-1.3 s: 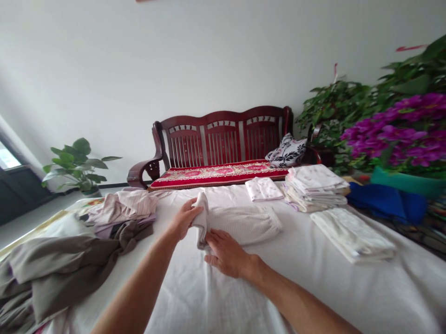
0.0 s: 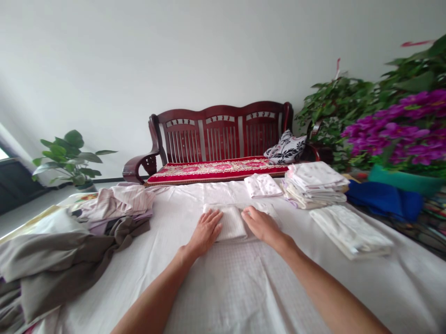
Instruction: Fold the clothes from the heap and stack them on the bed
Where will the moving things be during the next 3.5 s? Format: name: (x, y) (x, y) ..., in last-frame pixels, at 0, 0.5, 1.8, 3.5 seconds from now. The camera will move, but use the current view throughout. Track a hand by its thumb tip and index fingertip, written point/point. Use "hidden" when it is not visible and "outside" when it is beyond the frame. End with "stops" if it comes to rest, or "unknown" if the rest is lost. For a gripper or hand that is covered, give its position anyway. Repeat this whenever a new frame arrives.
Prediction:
white garment: (236, 223) (236, 222) (235, 220) (260, 216)
left hand: (221, 224)/(224, 214) (224, 233)/(227, 217) (223, 213)/(220, 214) (254, 212)/(242, 202)
right hand: (242, 214)/(241, 217) (241, 222)/(237, 214) (246, 230)/(237, 221) (271, 221)/(265, 207)

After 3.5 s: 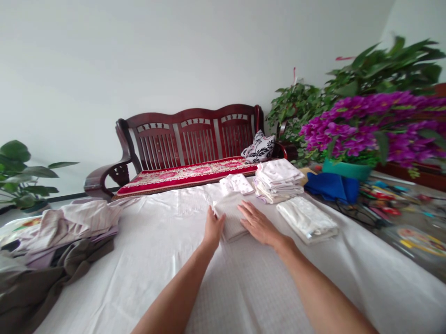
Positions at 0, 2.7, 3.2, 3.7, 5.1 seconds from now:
white garment: (232, 216) (234, 178) stops
left hand: (226, 213)/(215, 204) (196, 231)/(192, 218) (196, 232)/(193, 219) (196, 232)/(194, 220) (86, 235)/(87, 222)
right hand: (242, 220)/(236, 207) (241, 173)/(242, 174) (235, 174)/(235, 166) (236, 175)/(236, 175) (219, 228)/(216, 219)

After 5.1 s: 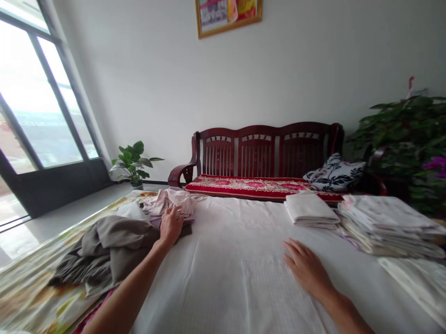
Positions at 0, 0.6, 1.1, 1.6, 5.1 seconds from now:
pink striped pants: (169, 201) (171, 201) (169, 202) (171, 201) (289, 253)
left hand: (181, 216)/(181, 206) (180, 208)/(182, 209) (184, 209)/(182, 206) (192, 193)/(190, 191) (228, 222)/(238, 215)
right hand: (286, 254)/(282, 243) (287, 254)/(282, 244) (288, 255)/(283, 244) (288, 255)/(282, 244) (359, 257)/(361, 259)

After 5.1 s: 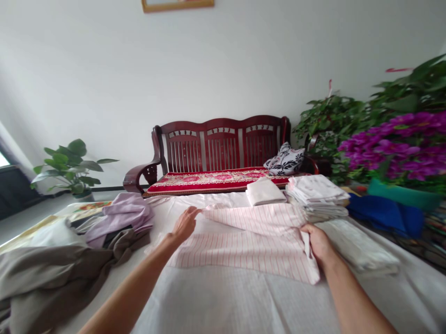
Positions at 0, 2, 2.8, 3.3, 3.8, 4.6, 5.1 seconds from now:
pink striped pants: (247, 239) (237, 244) (238, 252) stops
left hand: (192, 221)/(201, 212) (158, 241)/(156, 231) (166, 224)/(163, 221) (166, 219)/(165, 219) (166, 220)/(162, 215) (156, 246)/(152, 252) (168, 252)/(169, 251)
right hand: (298, 229)/(300, 231) (289, 231)/(286, 223) unknown

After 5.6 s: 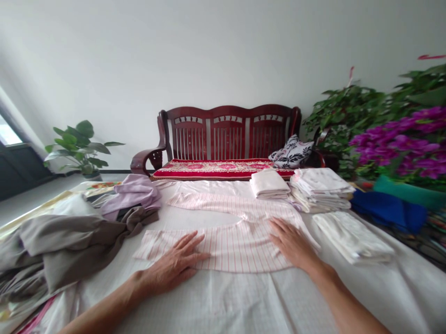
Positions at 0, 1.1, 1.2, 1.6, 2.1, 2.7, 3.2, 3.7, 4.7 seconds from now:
left hand: (194, 270)/(209, 257) (175, 257)/(170, 265) (172, 260)/(167, 268) (173, 217)/(174, 219) (173, 201)/(170, 197) (175, 199)/(178, 194) (181, 206)/(185, 204) (182, 204)/(186, 204) (163, 225)/(167, 219)
right hand: (272, 234)/(268, 223) (286, 232)/(280, 221) (285, 233)/(278, 224) (251, 221)/(249, 227) (241, 214)/(238, 212) (235, 216)/(230, 215) (233, 221)/(232, 222) (234, 217)/(230, 216) (286, 218)/(285, 213)

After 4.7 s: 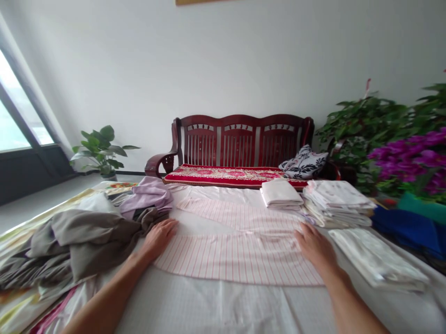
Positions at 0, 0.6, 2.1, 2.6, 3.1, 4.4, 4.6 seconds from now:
pink striped pants: (244, 243) (251, 243) (248, 244) (249, 244) (253, 244) (245, 257) (244, 251)
left hand: (175, 228)/(179, 222) (182, 209)/(185, 208) (183, 204)/(183, 205) (184, 204)/(184, 205) (166, 215)/(161, 214) (164, 241)/(156, 242) (167, 225)/(162, 228)
right hand: (300, 232)/(298, 225) (308, 231)/(305, 225) (308, 229)/(309, 227) (305, 227)/(307, 227) (322, 226)/(320, 217) (311, 244)/(318, 248) (313, 228)/(314, 227)

